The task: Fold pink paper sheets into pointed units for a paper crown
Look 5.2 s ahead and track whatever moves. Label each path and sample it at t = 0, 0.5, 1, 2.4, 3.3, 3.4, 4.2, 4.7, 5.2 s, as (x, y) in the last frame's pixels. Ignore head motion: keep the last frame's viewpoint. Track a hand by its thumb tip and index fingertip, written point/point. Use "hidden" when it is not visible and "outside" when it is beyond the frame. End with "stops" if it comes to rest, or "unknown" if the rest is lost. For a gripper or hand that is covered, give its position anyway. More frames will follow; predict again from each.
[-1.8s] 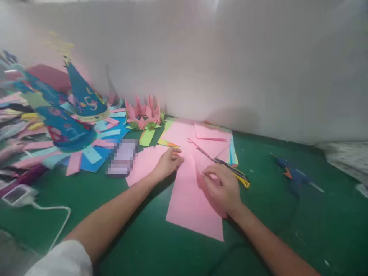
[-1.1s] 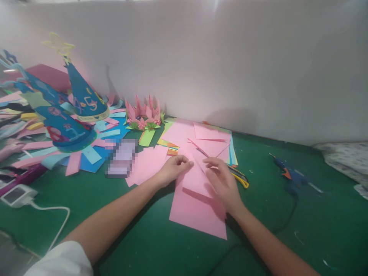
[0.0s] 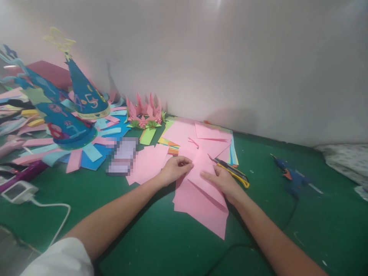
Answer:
folded pink paper sheet: (202, 190) (200, 192) (198, 196) (205, 190) (206, 193) (206, 194) (206, 196) (207, 197) (208, 199)
left hand: (197, 166)/(192, 167) (196, 166)/(185, 167) (197, 159)/(197, 164) (198, 177)/(193, 166) (198, 179)/(194, 176) (197, 179)/(197, 177) (194, 183)/(203, 173) (194, 184)/(203, 175) (197, 183)/(203, 175)
right hand: (200, 172)/(198, 169) (207, 165)/(198, 170) (202, 168)/(193, 171) (201, 167)/(200, 165) (204, 162)/(204, 164) (205, 161)/(205, 164) (206, 159)/(205, 161) stops

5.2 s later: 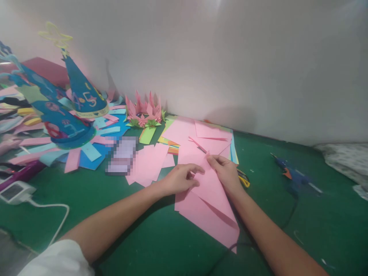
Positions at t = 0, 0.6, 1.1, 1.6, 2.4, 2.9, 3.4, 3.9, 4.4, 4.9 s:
folded pink paper sheet: (208, 199) (210, 201) (211, 203) (210, 205) (208, 206) (207, 206) (206, 208) (202, 189) stops
left hand: (198, 183)/(204, 175) (195, 186)/(207, 172) (194, 189)/(211, 171) (194, 190)/(211, 169) (193, 189)/(212, 170) (193, 188)/(213, 170) (192, 191)/(214, 173) (188, 179)/(197, 154) (186, 179)/(192, 152) (186, 182)/(192, 165)
right hand: (207, 156)/(206, 160) (205, 158)/(205, 160) (205, 158)/(206, 159) (204, 158)/(205, 157) (203, 160)/(203, 159) (206, 158)/(203, 155) (210, 154)/(206, 153) (200, 163)/(201, 157) (199, 167)/(191, 158) (196, 169)/(188, 165)

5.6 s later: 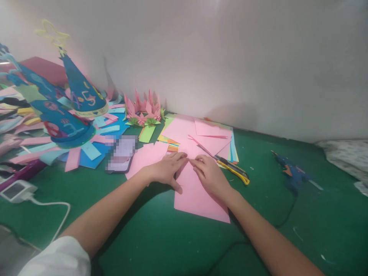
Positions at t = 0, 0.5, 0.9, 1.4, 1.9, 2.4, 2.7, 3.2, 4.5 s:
left hand: (184, 193)/(189, 158) (182, 195)/(189, 160) (182, 195)/(189, 161) (183, 196)/(190, 161) (182, 196)/(190, 161) (183, 195)/(190, 161) (186, 192)/(190, 160) (186, 180)/(188, 161) (195, 163)/(194, 165)
right hand: (195, 166)/(188, 163) (186, 183)/(180, 183) (185, 183)/(180, 182) (184, 182)/(180, 182) (184, 183)/(180, 182) (184, 183)/(180, 182) (185, 182)/(181, 182) (187, 181)/(188, 170) (202, 177)/(199, 180)

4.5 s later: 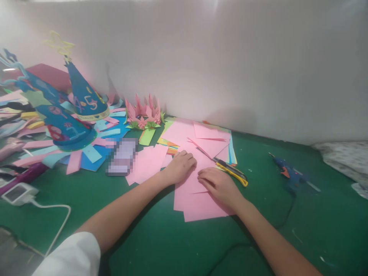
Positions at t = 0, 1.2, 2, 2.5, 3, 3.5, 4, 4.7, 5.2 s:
folded pink paper sheet: (201, 186) (192, 175) (200, 161) (203, 162) (201, 162) (202, 172) (199, 177) (207, 153) (207, 179)
left hand: (195, 166)/(194, 167) (176, 154)/(178, 157) (184, 148)/(174, 136) (184, 146)/(178, 150) (184, 149)/(185, 148) (192, 153)/(190, 160) (192, 153)/(188, 161) (188, 150)/(181, 155) (178, 142)/(173, 143)
right hand: (201, 179)/(198, 181) (208, 173)/(204, 171) (217, 164)/(213, 163) (241, 159)/(216, 156) (218, 164)/(220, 157) (234, 156)/(223, 154) (209, 175)/(206, 176) (216, 164)/(210, 161) (215, 174)/(207, 170)

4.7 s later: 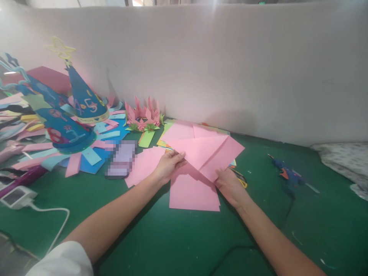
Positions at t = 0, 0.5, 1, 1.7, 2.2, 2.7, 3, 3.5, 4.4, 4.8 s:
folded pink paper sheet: (206, 155) (206, 181) (188, 186) (184, 180) (183, 173) stops
left hand: (187, 152)/(180, 157) (177, 144)/(172, 145) (185, 171)/(189, 170) (188, 178)/(194, 175) (187, 180)/(188, 174) (183, 179)/(191, 169) (180, 175)/(189, 170) (178, 177)/(186, 177) (177, 179)/(190, 175) (178, 178)/(190, 173)
right hand: (215, 166)/(209, 163) (214, 176)/(206, 172) (205, 193)/(191, 192) (200, 189)/(197, 194) (195, 176)/(204, 182) (193, 175)/(200, 180) (194, 173)/(199, 178) (195, 171)/(198, 174) (197, 188)/(190, 186) (197, 187)/(189, 183)

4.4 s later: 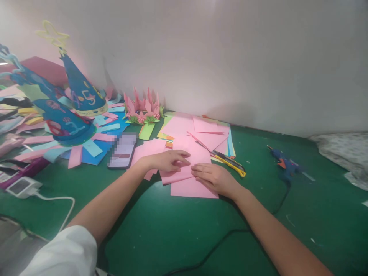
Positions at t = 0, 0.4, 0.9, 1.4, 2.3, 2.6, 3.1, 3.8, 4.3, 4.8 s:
left hand: (178, 169)/(190, 165) (178, 168)/(190, 164) (178, 169)/(191, 165) (180, 173)/(191, 164) (180, 172)/(190, 163) (178, 168)/(190, 164) (178, 168)/(190, 166) (183, 162)/(191, 163) (175, 166)/(190, 163) (174, 166)/(190, 164)
right hand: (197, 178)/(190, 175) (198, 176)/(189, 173) (198, 177)/(189, 173) (200, 177)/(192, 173) (192, 183)/(186, 180) (178, 188)/(172, 185) (176, 189)/(170, 186) (183, 189)/(173, 178) stops

